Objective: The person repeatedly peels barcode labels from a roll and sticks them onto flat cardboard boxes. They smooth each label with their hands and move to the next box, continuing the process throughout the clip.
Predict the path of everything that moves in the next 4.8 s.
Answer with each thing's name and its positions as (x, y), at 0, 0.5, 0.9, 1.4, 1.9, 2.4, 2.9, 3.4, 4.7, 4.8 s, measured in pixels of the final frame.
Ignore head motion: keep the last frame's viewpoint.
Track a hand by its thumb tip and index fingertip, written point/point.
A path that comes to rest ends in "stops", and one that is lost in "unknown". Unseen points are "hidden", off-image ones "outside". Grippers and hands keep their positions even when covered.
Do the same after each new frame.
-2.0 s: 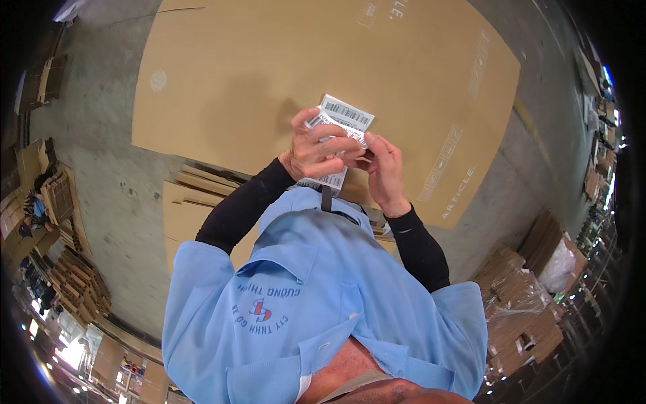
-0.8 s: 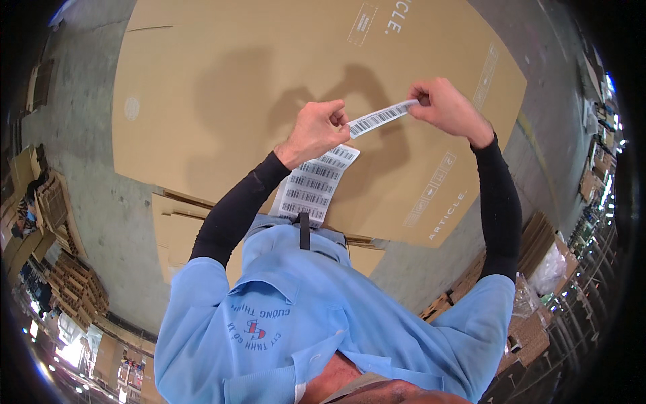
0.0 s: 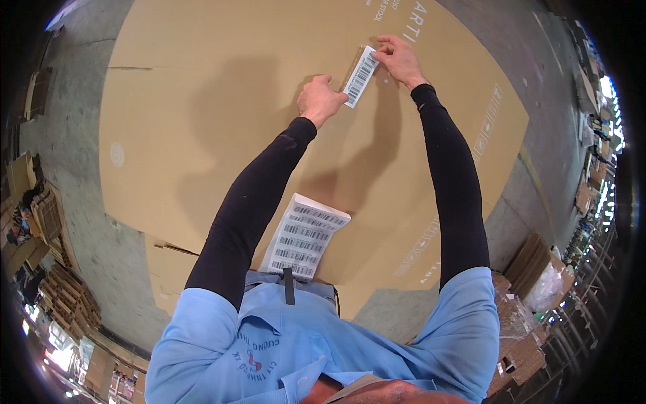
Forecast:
large flattened cardboard box: (303, 116) (303, 116) (303, 116) (303, 116) (303, 116) (303, 116) (303, 116) (303, 116) (335, 147) (333, 158)
strip of barcode labels: (303, 237) (303, 237) (303, 237) (303, 237) (303, 237) (303, 237) (301, 230) (301, 232) (197, 259) (180, 268)
white barcode label: (360, 77) (358, 69) (358, 69) (357, 69) (353, 69) (355, 62) (348, 63) stops
left hand: (343, 99)/(323, 80) (344, 92)/(326, 72) (343, 91)/(323, 72) (335, 90)/(315, 69) (334, 89)/(317, 73) (298, 141)/(291, 145) (284, 231)/(271, 213) (294, 249)/(285, 237) (194, 280)/(185, 268) (181, 284)/(170, 273)
right hand: (374, 52)/(377, 40) (369, 44)/(375, 32) (363, 48)/(376, 32) (360, 45)/(381, 29) (346, 59)/(363, 36) (327, 129)/(337, 94) (306, 139)/(314, 104) (345, 239)/(362, 226) (340, 262)/(348, 261) (335, 264)/(353, 261)

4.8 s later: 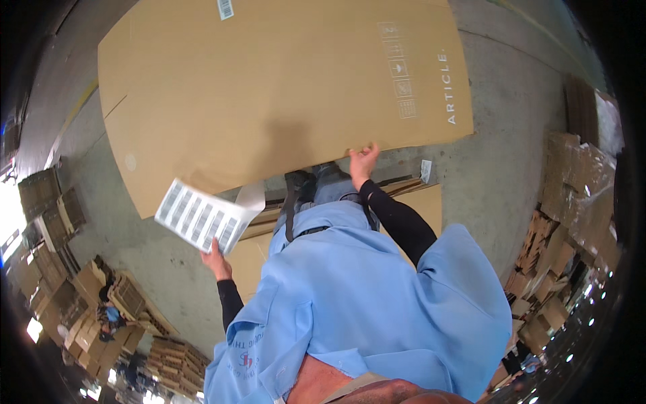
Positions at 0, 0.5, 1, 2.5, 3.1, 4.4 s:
large flattened cardboard box: (278, 66) (257, 52) (218, 74) (280, 61) (235, 77) (235, 77)
strip of barcode labels: (205, 217) (237, 249) (231, 246) (245, 271) (216, 191) (227, 153)
left hand: (215, 238)/(205, 234) (234, 265)/(226, 262) (238, 258)/(230, 257) (252, 279)/(247, 282) (242, 230)/(226, 226) (202, 164)/(194, 167)
right hand: (348, 151)/(367, 141) (329, 151)/(313, 132) (339, 147)/(320, 131) unknown

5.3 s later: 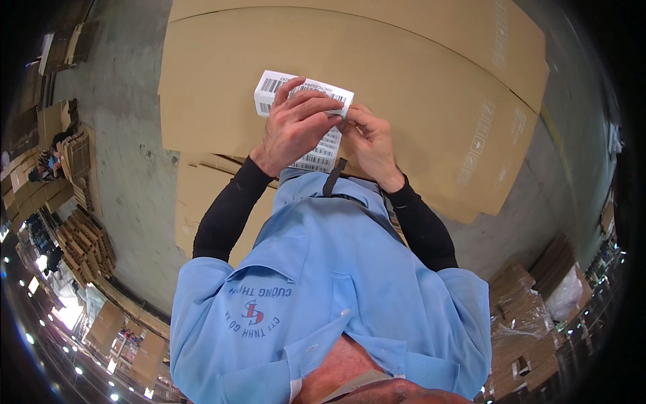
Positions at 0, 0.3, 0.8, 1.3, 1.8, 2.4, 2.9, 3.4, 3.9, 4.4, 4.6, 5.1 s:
strip of barcode labels: (311, 136) (314, 138) (301, 122) (301, 126) (310, 131) (314, 136) (305, 99) stops
white barcode label: (306, 89) (298, 77) (268, 60) (278, 70) (277, 75) (279, 91) (197, 42) (167, 11) outside (347, 3) (339, 8) outside
left hand: (333, 120)/(323, 123) (329, 111)/(325, 114) (301, 61)/(298, 58) (304, 74)/(304, 68) (314, 96)/(290, 111) (304, 96)/(290, 108) (192, 44)/(190, 66) (154, 25)/(155, 42) (276, 6)/(290, 21) (316, 12)/outside (336, 9)/outside outside
right hand: (338, 124)/(334, 114) (339, 119)/(336, 109) (335, 110)/(331, 94) (314, 99)/(320, 94) (329, 100)/(332, 97) (334, 98)/(336, 98) (344, 73)/(344, 75) (302, 52)/(331, 15) (309, 47)/(325, 9) (362, 27)/(355, 17) (360, 43)/(346, 35) (361, 52)/(353, 55)

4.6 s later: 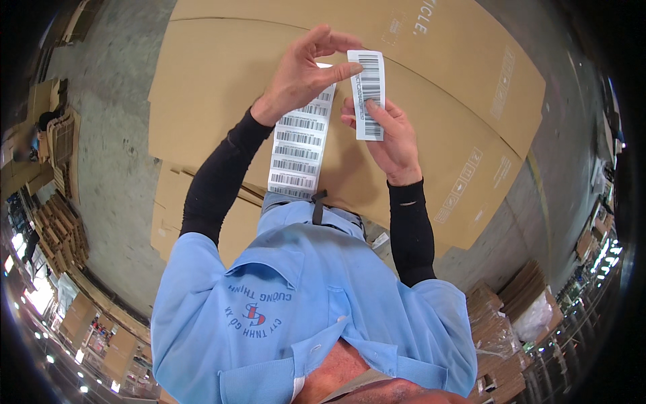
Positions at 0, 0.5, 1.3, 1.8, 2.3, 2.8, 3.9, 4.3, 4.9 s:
white barcode label: (367, 95) (383, 72) (395, 30) (395, 28) (394, 27) (395, 26) (393, 31) stops
left hand: (355, 68)/(346, 47) (370, 45)/(349, 41) (395, 16)/(391, 11) (397, 16)/(392, 12) (397, 17)/(395, 10) (394, 44)/(394, 36) (386, 45)/(376, 32) (399, 33)/(393, 22) (387, 94)/(379, 73)
right hand: (370, 104)/(357, 91) (366, 104)/(357, 105) (382, 43)/(376, 52) (383, 43)/(377, 50) (383, 42)/(377, 50) (380, 48)/(374, 52) (405, 150)/(418, 143) stops

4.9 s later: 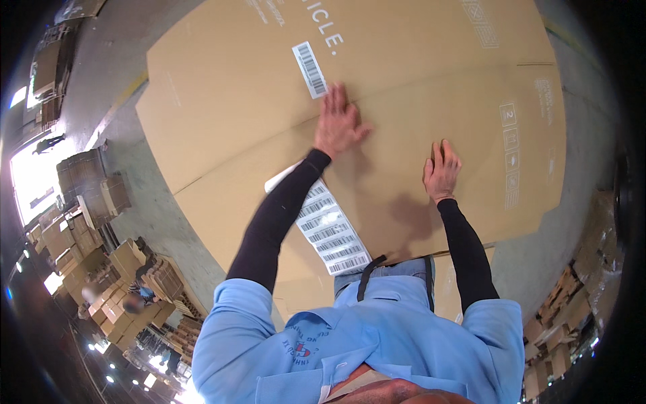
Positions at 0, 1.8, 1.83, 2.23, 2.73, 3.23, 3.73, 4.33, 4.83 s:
strip of barcode labels: (325, 222) (354, 266) (353, 265) (361, 264) (391, 299) (396, 273) (420, 257) (387, 214) (417, 218)
white barcode label: hidden (344, 259) (345, 260) (357, 270) (368, 321) (387, 304) (425, 287) (340, 249) (478, 210)
left hand: (371, 127)/(350, 111) (336, 287)/(325, 271) (336, 288)/(326, 271) (333, 289)/(320, 267) (393, 329)/(374, 337) (411, 315)/(407, 319) (440, 289)/(439, 287) (296, 262)/(287, 275) (459, 216)/(450, 227)
right hand: (429, 160)/(436, 143) (395, 276)/(390, 251) (395, 274)/(389, 254) (401, 292)/(396, 285) (398, 326)/(398, 320) (419, 311)/(421, 310) (445, 286)/(443, 284) (431, 241)/(433, 230) (464, 240)/(498, 222)

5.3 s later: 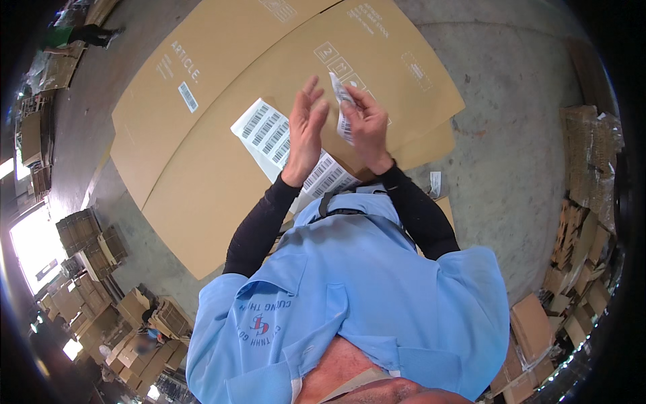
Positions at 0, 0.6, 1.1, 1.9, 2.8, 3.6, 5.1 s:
white barcode label: (343, 106) (398, 101) (410, 87) (411, 75) (409, 75) stops
left hand: (324, 102)/(315, 85) (382, 80)/(372, 78) (392, 65)/(386, 63) (396, 58)/(392, 55) (395, 60)/(389, 55) (413, 130)/(410, 115) (411, 165)/(409, 150)
right hand: (342, 101)/(346, 86) (398, 108)/(396, 89) (417, 105)/(415, 104) (417, 91)/(424, 89) (414, 93)/(424, 90) (433, 123)/(443, 124) (433, 152)/(437, 153)

